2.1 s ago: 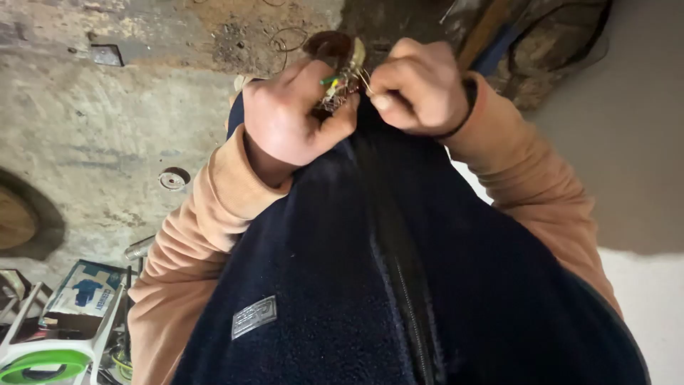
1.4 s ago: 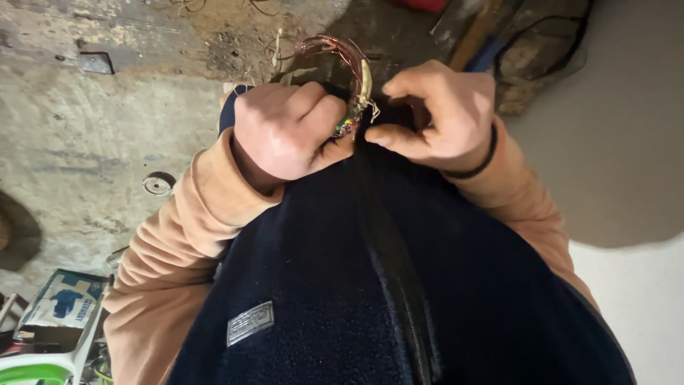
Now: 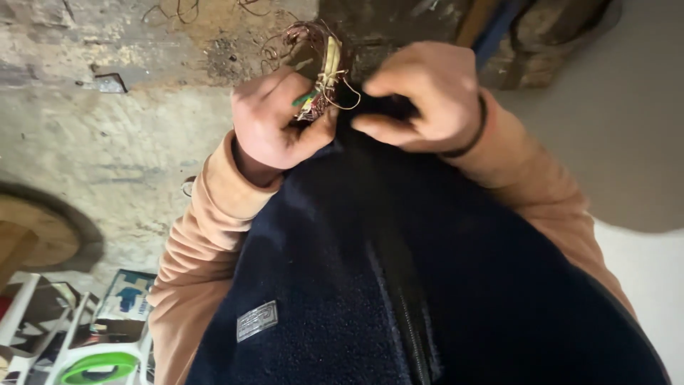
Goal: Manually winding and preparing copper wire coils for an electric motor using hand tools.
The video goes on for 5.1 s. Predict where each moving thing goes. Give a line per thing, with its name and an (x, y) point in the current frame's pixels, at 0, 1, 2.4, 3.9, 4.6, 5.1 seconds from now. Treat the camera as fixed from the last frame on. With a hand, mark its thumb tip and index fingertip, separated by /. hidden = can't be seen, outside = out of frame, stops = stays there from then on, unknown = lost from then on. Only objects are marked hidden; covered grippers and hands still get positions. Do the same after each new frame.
copper wire coil: (317, 66) (322, 60) (356, 109) (341, 87) (341, 90) (353, 102)
cream binding string: (347, 94) (325, 102) (416, 78) (385, 101) (374, 121) (386, 135)
left hand: (333, 108)/(310, 97) (270, 67)/(295, 56) (353, 153)/(340, 134) (352, 131)/(340, 114) (356, 136)/(346, 119) (352, 145)/(343, 132)
right hand: (360, 110)/(375, 85) (345, 133)/(344, 128) (528, 8)/(529, 78) (447, 97)/(451, 85) (376, 117)/(388, 98) unknown

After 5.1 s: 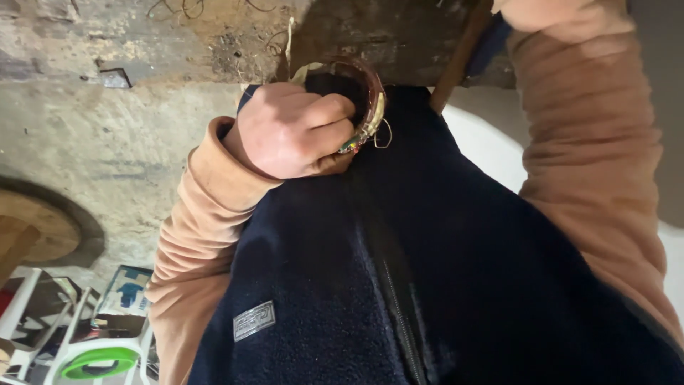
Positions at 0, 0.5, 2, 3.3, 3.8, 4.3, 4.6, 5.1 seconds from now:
copper wire coil: (347, 101) (350, 102) (351, 106) stops
red-handled screwdriver: hidden hidden (467, 83) (446, 84) (462, 77) (442, 89) (424, 102) (404, 119)
cream binding string: (383, 133) (382, 142) (380, 153) (378, 152) (379, 153) (377, 162) (371, 144) (369, 142)
left hand: (349, 144)/(338, 132) (345, 151)/(332, 138) (347, 156)/(334, 142) (346, 158)/(333, 143) (348, 158)/(335, 143) (348, 166)/(331, 149) (344, 159)/(331, 147) (344, 162)/(331, 147)

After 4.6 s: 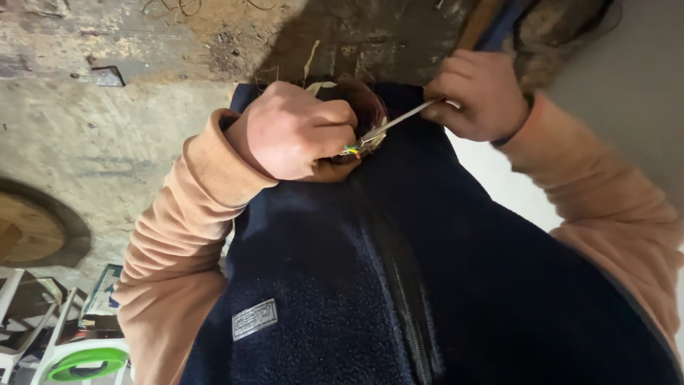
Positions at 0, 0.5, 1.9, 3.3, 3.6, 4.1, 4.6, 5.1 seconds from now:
copper wire coil: (359, 113) (357, 109) (362, 112) (366, 110) (345, 82) (312, 42) (327, 50) (289, 39)
red-handled screwdriver: (425, 105) (405, 121) (412, 12) hidden hidden (418, 25) stops
cream binding string: (375, 143) (373, 141) (385, 120) (364, 103) (369, 32) (320, 24) (363, 56) (369, 26)
left hand: (348, 158)/(336, 144) (347, 160)/(336, 145) (352, 149)/(345, 132) (365, 149)/(348, 129) (338, 117)/(336, 105) (319, 61)/(319, 46) (342, 79)/(327, 68) (309, 51)/(302, 39)
right hand: (429, 112)/(431, 100) (404, 124)/(416, 114) (431, 44)/(428, 29) (357, 62)/(330, 49) (430, 37)/(422, 31) (340, 71)/(338, 42) (390, 75)/(402, 87) (468, 73)/(459, 79)

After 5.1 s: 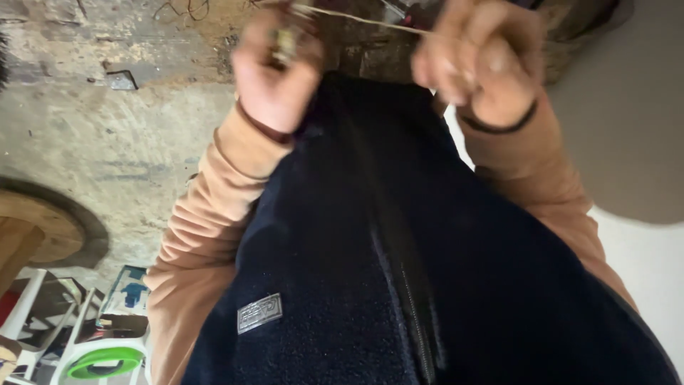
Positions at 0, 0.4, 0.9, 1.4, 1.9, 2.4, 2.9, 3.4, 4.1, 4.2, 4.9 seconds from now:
copper wire coil: (291, 37) (334, 52) (360, 57) (357, 64) (349, 61) (354, 68) (357, 64) (362, 71) (348, 52) stops
cream binding string: (369, 21) (387, 48) (364, 27) (356, 40) (353, 44) (377, 80) (378, 79) (382, 91) (367, 76) (365, 75) (370, 82)
left hand: (311, 49)/(303, 37) (346, 85)/(336, 75) (369, 101)/(361, 81) (368, 105)/(359, 91) (366, 100)/(357, 84) (354, 102)/(350, 83) (355, 99)/(351, 78) (373, 102)/(362, 77) (354, 89)/(349, 63) stops
right hand: (471, 65)/(463, 71) (554, 8)/(507, 45) (477, 46)/(462, 48) (437, 49)/(442, 36) (391, 82)/(392, 74) (392, 71)/(405, 67) (389, 88)/(396, 67) (394, 108)/(396, 102) (366, 88)/(387, 76) (369, 81)/(386, 74) (373, 98)/(395, 84)

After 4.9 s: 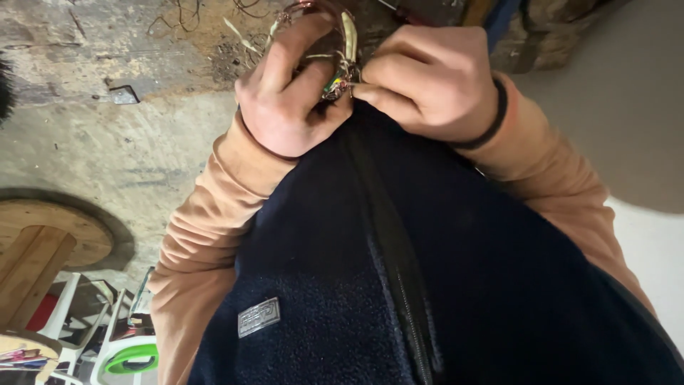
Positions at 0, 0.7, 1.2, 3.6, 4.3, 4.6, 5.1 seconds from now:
copper wire coil: (331, 51) (336, 56) (308, 50) (323, 82) (340, 105) (348, 108) (354, 112)
cream binding string: (355, 81) (368, 83) (363, 77) (321, 61) (352, 88) (359, 54) (384, 81)
left hand: (337, 85)/(331, 63) (351, 83)/(329, 61) (326, 71)/(309, 48) (333, 111)/(314, 100) (351, 135)/(331, 119) (354, 145)/(333, 127) (357, 148)/(349, 124)
right hand: (359, 97)/(380, 81) (410, 126)/(413, 120) (422, 164)/(420, 142) (603, 74)/(578, 59) (347, 87)/(359, 65) (361, 38)/(370, 30) (393, 55)/(399, 42)

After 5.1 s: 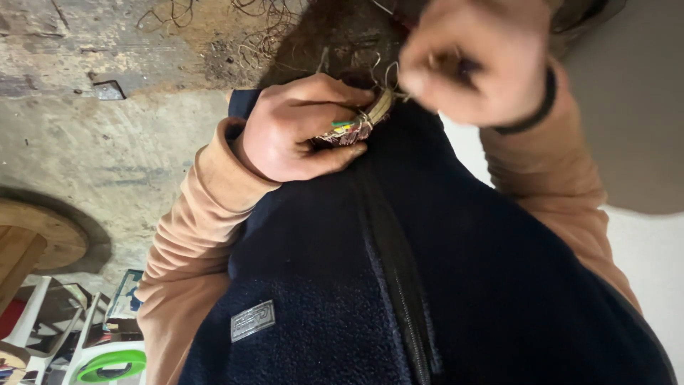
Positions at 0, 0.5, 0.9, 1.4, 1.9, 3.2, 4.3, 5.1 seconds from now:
copper wire coil: (359, 111) (351, 120) (348, 123) (356, 102) (355, 89) (272, 32) (293, 44) (294, 52)
red-handled screwdriver: (398, 18) (398, 18) (398, 18) (398, 18) (398, 18) (462, 42) (410, 95) (408, 104)
cream binding string: (391, 81) (367, 137) (370, 131) (372, 124) (374, 118) (324, 89) (340, 115) (342, 122)
left hand: (360, 147)/(353, 123) (358, 158)/(356, 136) (349, 159)/(358, 133) (358, 134)/(356, 83) (332, 137)/(315, 117) (305, 76)/(274, 46) (319, 101)/(302, 63) (321, 112)/(308, 73)
right hand: (401, 57)/(408, 43) (387, 136)/(374, 129) (386, 144)/(378, 136) (392, 138)/(394, 122) (381, 135)/(387, 110) (502, 67)/(493, 43) (461, 102)/(425, 89) (459, 113)/(419, 102)

